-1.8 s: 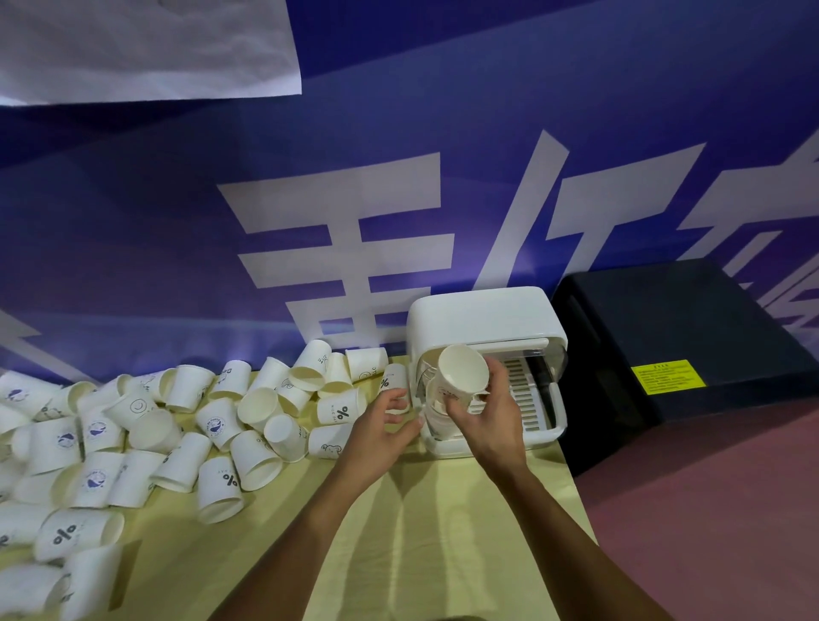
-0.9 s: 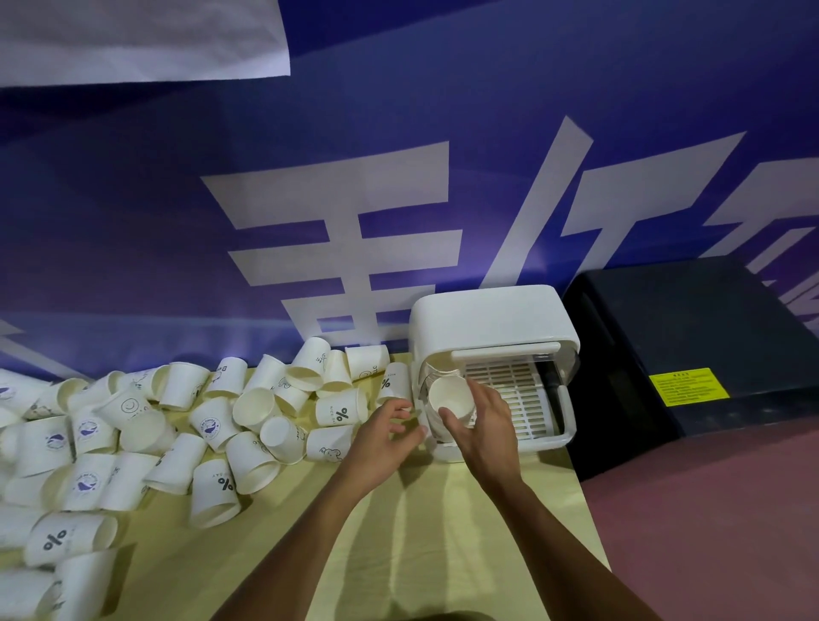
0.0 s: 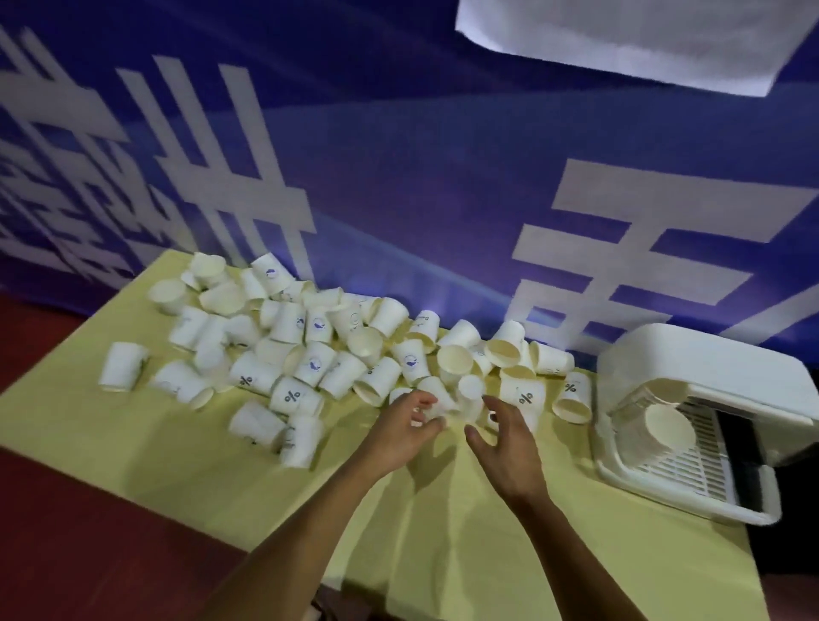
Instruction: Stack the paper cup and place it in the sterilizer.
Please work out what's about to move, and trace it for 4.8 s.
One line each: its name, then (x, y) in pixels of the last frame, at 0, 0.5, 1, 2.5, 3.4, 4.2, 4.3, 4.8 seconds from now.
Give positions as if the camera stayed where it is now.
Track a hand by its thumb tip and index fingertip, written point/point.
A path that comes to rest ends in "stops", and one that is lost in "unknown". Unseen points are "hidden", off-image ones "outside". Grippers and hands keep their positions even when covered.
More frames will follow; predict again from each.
white paper cup: (256, 424) (256, 424) (259, 422) (530, 399) (612, 420) (615, 423) (614, 422) (653, 418)
white paper cup with black drawing: (301, 439) (301, 439) (301, 435) (651, 396) (694, 428) (687, 429) (689, 428) (719, 428)
left hand: (444, 419)/(437, 402) (263, 439)/(256, 430) (262, 418)/(219, 413) (549, 418)/(510, 368) (628, 443)/(606, 396) (630, 445)/(603, 396) (628, 443)/(603, 393) (667, 445)/(642, 390)
right hand: (468, 428)/(484, 398) (300, 436)/(325, 404) (282, 442)/(328, 421) (618, 412)/(672, 377) (660, 437)/(710, 412) (655, 431)/(693, 417) (660, 429)/(696, 416) (672, 423)/(683, 407)

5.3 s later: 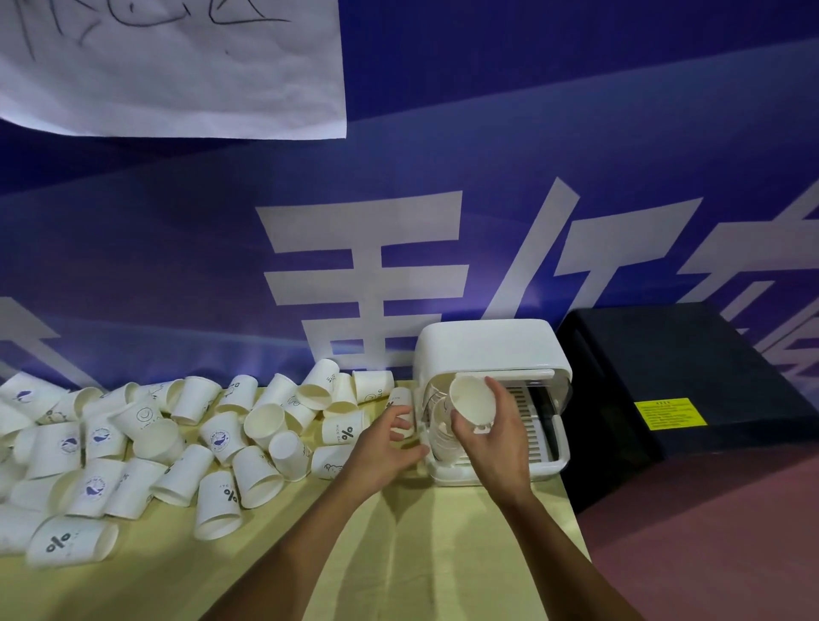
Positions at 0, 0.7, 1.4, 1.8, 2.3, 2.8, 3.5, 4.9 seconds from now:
white paper cup: (472, 402) (452, 415) (455, 417) (455, 417) (455, 417) (455, 417) (455, 417) hidden
white paper cup with percent sign: (218, 503) (218, 503) (218, 503) (218, 503) (213, 498) (208, 487) (294, 452) (392, 418)
white paper cup: (256, 476) (256, 476) (256, 476) (256, 476) (253, 473) (261, 472) (405, 441) (452, 415)
left hand: (431, 446)/(414, 410) (423, 444)/(409, 414) (298, 490)/(283, 466) (197, 523)/(180, 505) (215, 503)/(200, 507) (208, 512)/(187, 495) (313, 469)/(298, 431) (409, 434)/(382, 396)
right hand: (452, 408)/(486, 377) (441, 424)/(467, 398) (317, 460)/(329, 429) (233, 505)/(261, 468) (226, 501)/(261, 474) (240, 496)/(278, 463) (379, 462)/(415, 418) (439, 423)/(470, 392)

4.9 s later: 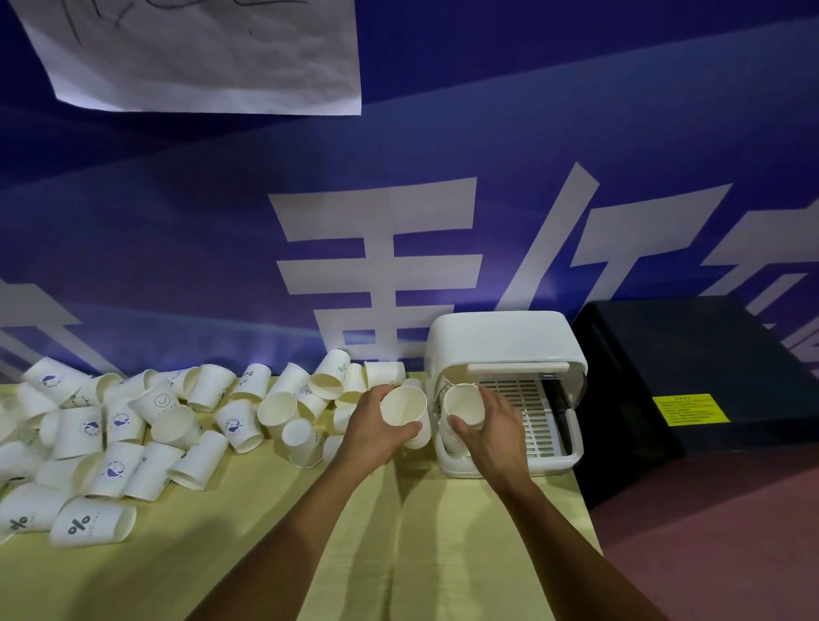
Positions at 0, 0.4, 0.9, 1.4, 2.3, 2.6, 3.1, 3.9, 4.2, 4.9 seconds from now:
white paper cup with percent sign: (403, 408) (416, 406) (457, 421) (526, 423) (497, 424) (500, 431) (508, 429) stops
left hand: (420, 424)/(393, 386) (436, 420)/(408, 384) (472, 439)/(447, 396) (471, 447)/(445, 410) (446, 452)/(427, 422) (444, 455)/(423, 422) (363, 486)/(344, 456) outside outside outside
right hand: (450, 414)/(482, 384) (461, 428)/(467, 403) (455, 447)/(473, 409) (507, 441)/(547, 409) (488, 447)/(507, 412) (488, 448)/(516, 410) (421, 485)/(435, 456) outside/(12, 528) outside outside

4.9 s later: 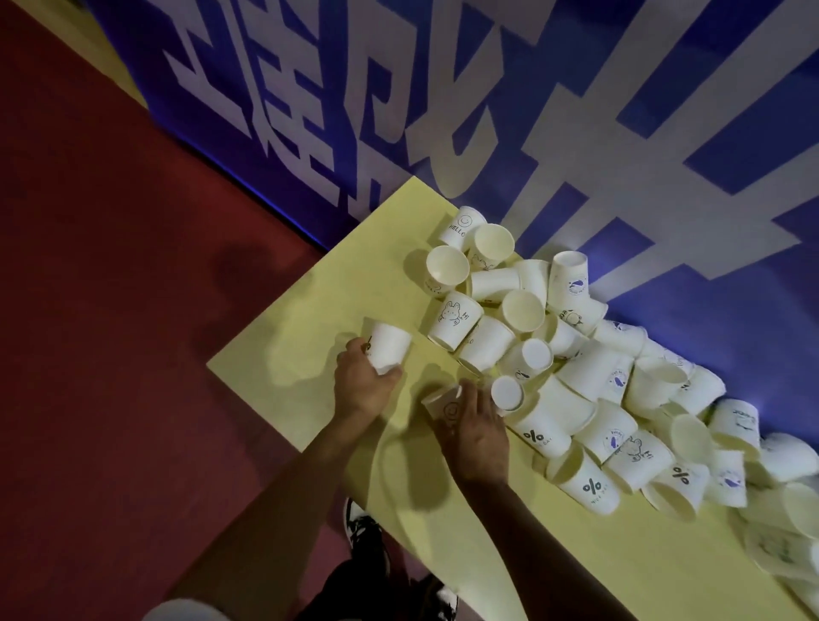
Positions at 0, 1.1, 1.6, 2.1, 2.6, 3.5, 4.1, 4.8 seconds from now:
white paper cup with black print: (386, 346) (717, 526) outside outside outside outside outside outside
white paper cup with hello smiley: (445, 407) outside outside outside outside outside outside outside
left hand: (402, 368)/(362, 342) (736, 566)/(690, 495) outside outside outside outside outside outside
right hand: (435, 425)/(461, 386) outside outside outside outside outside outside outside

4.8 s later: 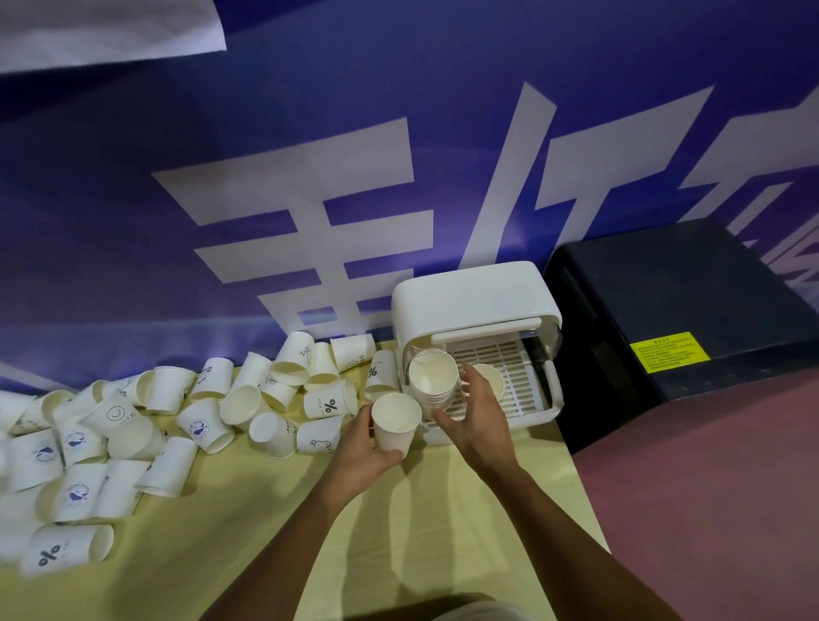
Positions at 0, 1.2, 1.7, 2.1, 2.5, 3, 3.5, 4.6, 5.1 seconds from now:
white paper cup with black print: (395, 420) (487, 380) (478, 385) stops
white paper cup with percent sign: (65, 547) (65, 547) (65, 547) (65, 547) (65, 547) (65, 547) (65, 547) (65, 560) (116, 544)
left hand: (404, 452)/(387, 408) (448, 417)/(410, 377) (458, 401)/(419, 371) (457, 404)/(415, 373) (403, 442)/(382, 418) (149, 537)/(151, 526) outside outside outside
right hand: (430, 411)/(462, 366) (474, 398)/(509, 360) (464, 404)/(492, 370) (467, 400)/(492, 370) (427, 437)/(435, 411) (192, 535)/(222, 482) outside/(12, 564) (42, 592)/(75, 549) (81, 579)/(129, 531)

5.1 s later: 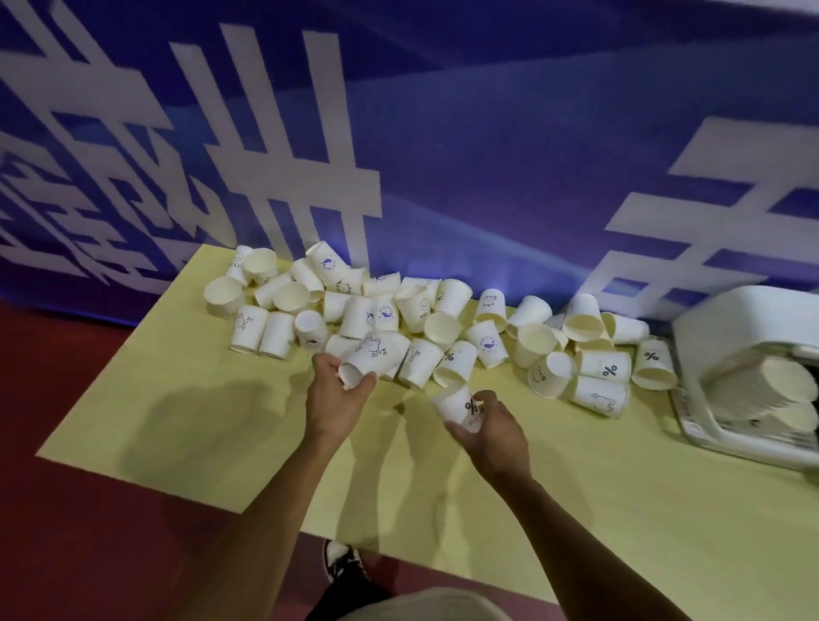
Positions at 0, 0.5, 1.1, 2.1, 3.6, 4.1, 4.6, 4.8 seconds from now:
white paper cup with animal drawing: (366, 357) (526, 387) (749, 416) (756, 410) outside (795, 409) (817, 414) (817, 414)
white paper cup with percent sign: (458, 407) (606, 436) outside (784, 408) hidden hidden hidden hidden
left hand: (374, 374)/(342, 367) (530, 408)/(495, 372) (757, 454)/(726, 405) (766, 443)/(742, 392) (772, 458)/(750, 422) (746, 442)/(726, 410) (725, 432)/(699, 401) (663, 421)/(640, 396)
right hand: (446, 421)/(474, 401) (601, 445)/(629, 425) outside (777, 413)/(807, 401) outside (767, 420)/(802, 407) (750, 447)/(760, 428) (697, 439)/(704, 417)

